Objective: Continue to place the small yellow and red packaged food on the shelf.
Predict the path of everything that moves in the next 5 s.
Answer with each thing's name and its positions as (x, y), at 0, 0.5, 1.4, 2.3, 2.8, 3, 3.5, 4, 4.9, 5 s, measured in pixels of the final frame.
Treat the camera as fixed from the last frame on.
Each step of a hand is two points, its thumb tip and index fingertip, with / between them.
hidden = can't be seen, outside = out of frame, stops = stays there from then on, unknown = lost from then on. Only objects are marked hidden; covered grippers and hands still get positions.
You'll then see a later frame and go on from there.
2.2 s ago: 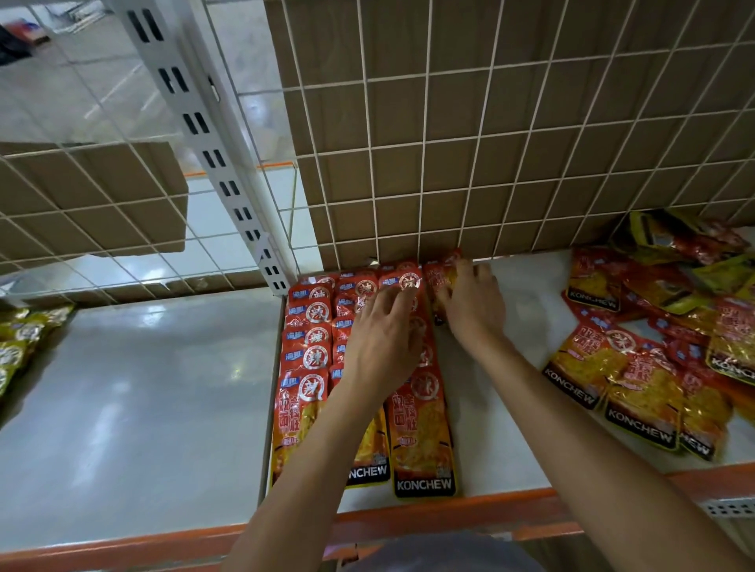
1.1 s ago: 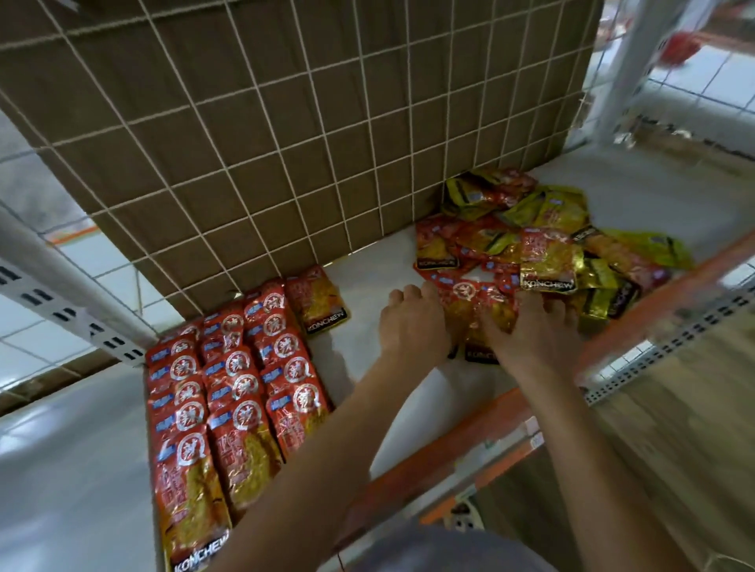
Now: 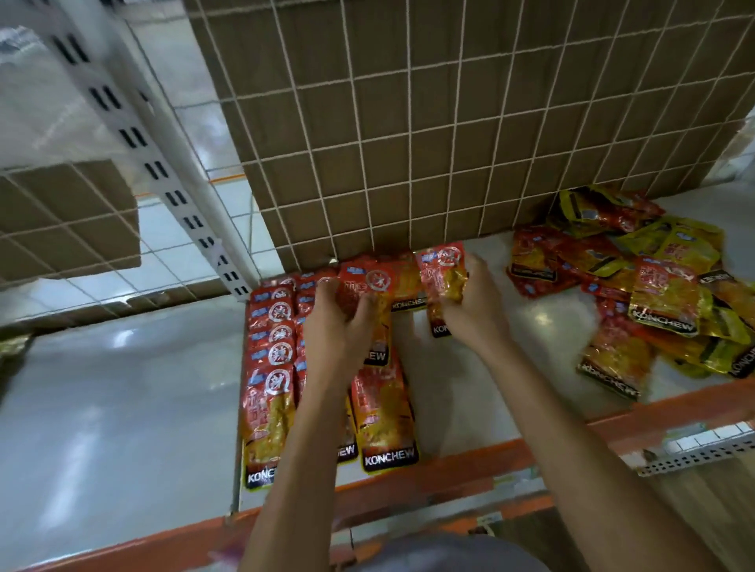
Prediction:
red and yellow snack packet: (369, 309) (339, 325) (347, 336) (421, 290) (453, 291) (435, 289) (403, 288) (401, 287) (401, 298) (401, 298)
red and yellow snack packet: (444, 287) (398, 286) (397, 288) (389, 266) (389, 266) (389, 266) hidden hidden hidden hidden
left hand: (370, 288)/(343, 277) (340, 297)/(313, 287) (346, 309)/(320, 296) (390, 289)/(394, 276) (423, 312)/(418, 279) (417, 311)/(407, 276) (389, 313)/(386, 291) (385, 305)/(385, 291) (503, 307)/(507, 280) (542, 310)/(540, 284)
right hand: (439, 299)/(454, 254) (405, 298)/(413, 256) (396, 273)/(414, 254) (429, 264)/(429, 252) (457, 277)/(459, 249) (433, 275)/(440, 245) (408, 288)/(410, 255) (392, 305)/(406, 261) (641, 321)/(645, 295) (676, 339)/(679, 300)

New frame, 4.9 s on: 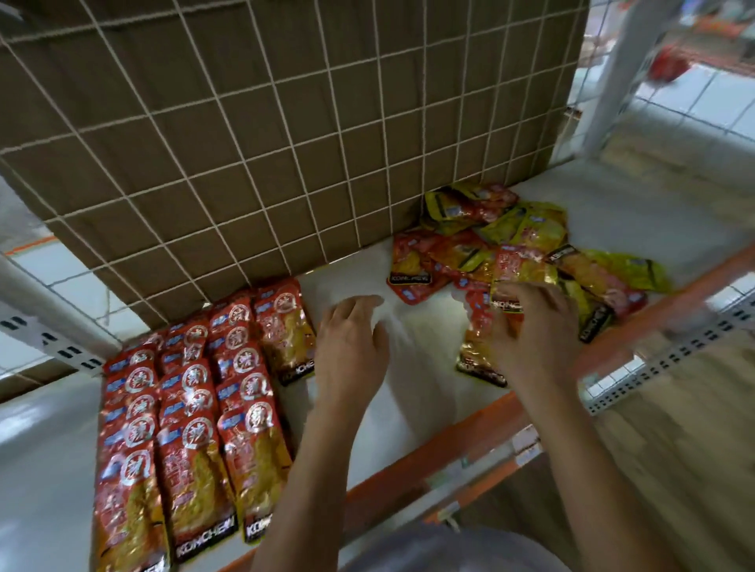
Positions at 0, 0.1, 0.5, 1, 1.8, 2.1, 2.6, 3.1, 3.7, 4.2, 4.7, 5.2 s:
red and yellow snack packet: (481, 349) (481, 349) (503, 341) (438, 313) (267, 337) (248, 359) (189, 388) (206, 392) (270, 387) (288, 383) (314, 384) (314, 384)
red and yellow snack packet: (519, 278) (519, 278) (522, 282) (454, 297) (323, 326) (321, 343) (302, 350) (299, 356) (293, 338) (288, 324) stops
left hand: (378, 324)/(379, 295) (415, 319)/(411, 292) (491, 351)/(469, 307) (439, 313)/(428, 315) (322, 350)/(305, 325) (272, 334)/(274, 347) (201, 357)/(203, 365) (191, 364)/(211, 372) (259, 362)/(263, 393) (256, 376)/(254, 371) (271, 368)/(269, 361) (395, 308)/(395, 292)
right hand: (500, 312)/(500, 286) (533, 321)/(529, 285) (521, 322)/(534, 277) (570, 272)/(556, 255) (364, 356)/(343, 313) (326, 330)/(338, 294) (307, 332)/(311, 304) (302, 341)/(313, 311) (283, 347)/(287, 343) (293, 359)/(314, 319) (337, 352)/(353, 326) (518, 308)/(529, 289)

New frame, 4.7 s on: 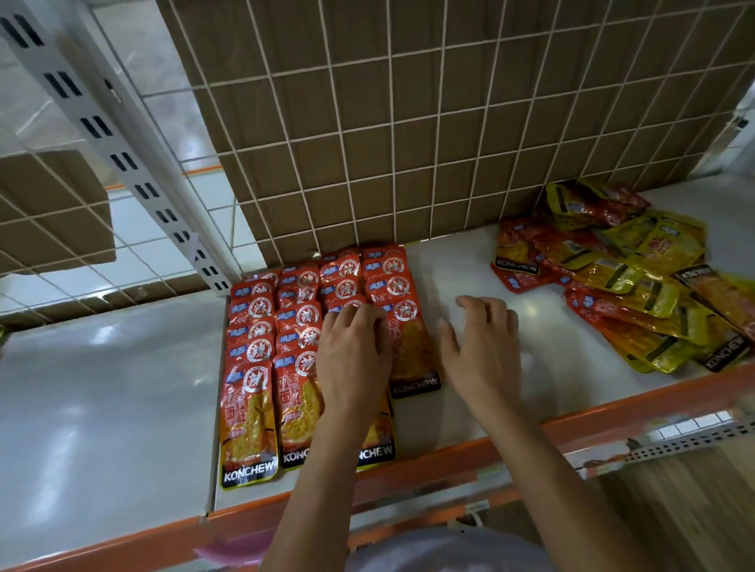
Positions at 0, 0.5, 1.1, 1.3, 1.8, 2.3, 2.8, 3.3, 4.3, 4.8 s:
red and yellow snack packet: hidden hidden (601, 247) (610, 252) (564, 242) (461, 257) (349, 270) (375, 324) (422, 387) (423, 392)
red and yellow snack packet: hidden hidden (650, 299) (636, 287) (662, 276) (499, 320) (432, 359) (423, 373) (404, 326) (404, 326)
left hand: (380, 322)/(378, 315) (508, 292)/(509, 276) (585, 293)/(613, 256) (581, 284)/(600, 264) (543, 246)/(549, 244) (452, 275)/(447, 264) (354, 292)/(341, 284) (372, 315)/(369, 302) (409, 367)/(407, 314) (411, 377)/(409, 328)
right hand: (441, 322)/(459, 301) (645, 318)/(661, 301) (628, 308)/(648, 268) (645, 296)/(644, 275) (716, 275)/(695, 271) (496, 334)/(490, 300) (431, 351)/(432, 340) (417, 353)/(429, 343) (435, 343)/(434, 347) (437, 341)/(433, 348)

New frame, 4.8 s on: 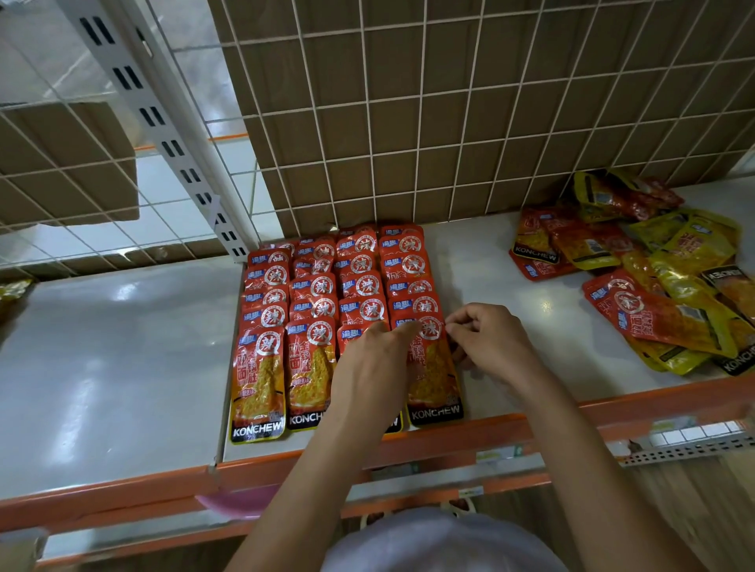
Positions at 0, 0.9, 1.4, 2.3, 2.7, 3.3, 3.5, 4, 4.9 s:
red and yellow snack packet: hidden hidden hidden hidden (624, 224) (664, 200) (580, 201) (418, 207) (405, 234)
red and yellow snack packet: hidden hidden hidden (633, 196) (636, 196) (710, 167) (646, 195) (516, 215) (459, 251)
left hand: (419, 354)/(421, 306) (415, 305)/(413, 283) (538, 266)/(529, 231) (605, 230)/(593, 215) (615, 231)/(604, 228) (589, 168)/(587, 180) (505, 176)/(507, 187) (405, 234)/(380, 204) (403, 253)/(396, 236)
right hand: (447, 322)/(443, 328) (524, 325)/(529, 310) (613, 280)/(623, 260) (632, 239)/(640, 189) (643, 244)/(634, 210) (701, 162)/(712, 166) (645, 171)/(647, 170) (505, 190)/(514, 190) (456, 263)/(446, 241)

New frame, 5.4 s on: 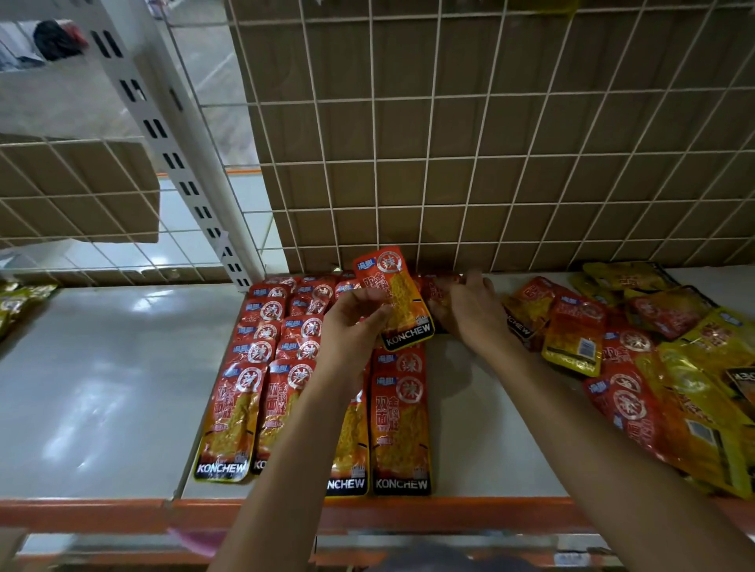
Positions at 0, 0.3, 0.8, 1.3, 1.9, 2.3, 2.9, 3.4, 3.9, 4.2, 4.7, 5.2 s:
red and yellow snack packet: (395, 297) (414, 295) (446, 307) (442, 312) (450, 287) stops
red and yellow snack packet: (439, 300) (450, 314) hidden hidden hidden hidden hidden hidden hidden hidden hidden hidden
red and yellow snack packet: (528, 309) (528, 309) (528, 309) (528, 309) (528, 309) (542, 311) (504, 274) (385, 311) (408, 321) (418, 323) (460, 349) (456, 360)
red and yellow snack packet: (574, 334) (574, 334) (574, 334) (574, 334) (571, 311) (580, 314) (558, 309) (457, 331) (446, 328) (452, 324) (450, 305) (450, 305)
left hand: (389, 308)/(387, 298) (411, 306)/(396, 297) (402, 316)/(402, 301) (402, 316)/(403, 299) (509, 308)/(509, 279) (521, 318)/(527, 284) (507, 286)/(491, 278) (390, 306)/(383, 303) (414, 315)/(396, 329) (421, 317)/(406, 331) (422, 326)/(421, 318) (425, 329)/(423, 318)
right hand: (432, 298)/(437, 282) (438, 275)/(438, 267) (455, 303)/(461, 270) (449, 305)/(459, 282) (557, 320)/(578, 298) (554, 331)/(590, 306) (564, 294)/(575, 275) (463, 321)/(478, 281) (449, 322)/(471, 288) (455, 315)/(467, 295) (474, 327)/(471, 300) (465, 359)/(470, 316)

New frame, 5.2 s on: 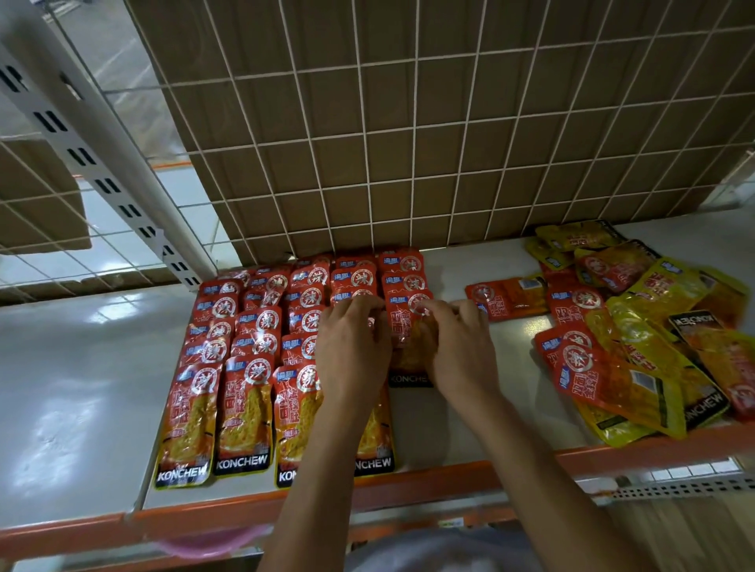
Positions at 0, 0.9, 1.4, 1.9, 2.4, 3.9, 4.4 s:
red and yellow snack packet: (410, 337) (420, 318) stops
red and yellow snack packet: (507, 297) (551, 297) (528, 282) (410, 285) (356, 342) (417, 404) (420, 404)
red and yellow snack packet: (618, 383) (576, 376) (589, 352) (494, 341) (418, 363) (417, 330) (417, 330)
left hand: (379, 310)/(377, 299) (536, 317)/(531, 271) (516, 316)/(498, 253) (409, 288)/(419, 282) (367, 332)/(356, 310) (381, 325)/(383, 314) (416, 330)/(419, 322)
right hand: (423, 334)/(425, 291) (570, 392)/(603, 333) (570, 359)/(615, 315) (494, 318)/(492, 322) (418, 357)/(433, 304) (428, 383)/(426, 342) (448, 373)/(452, 338)

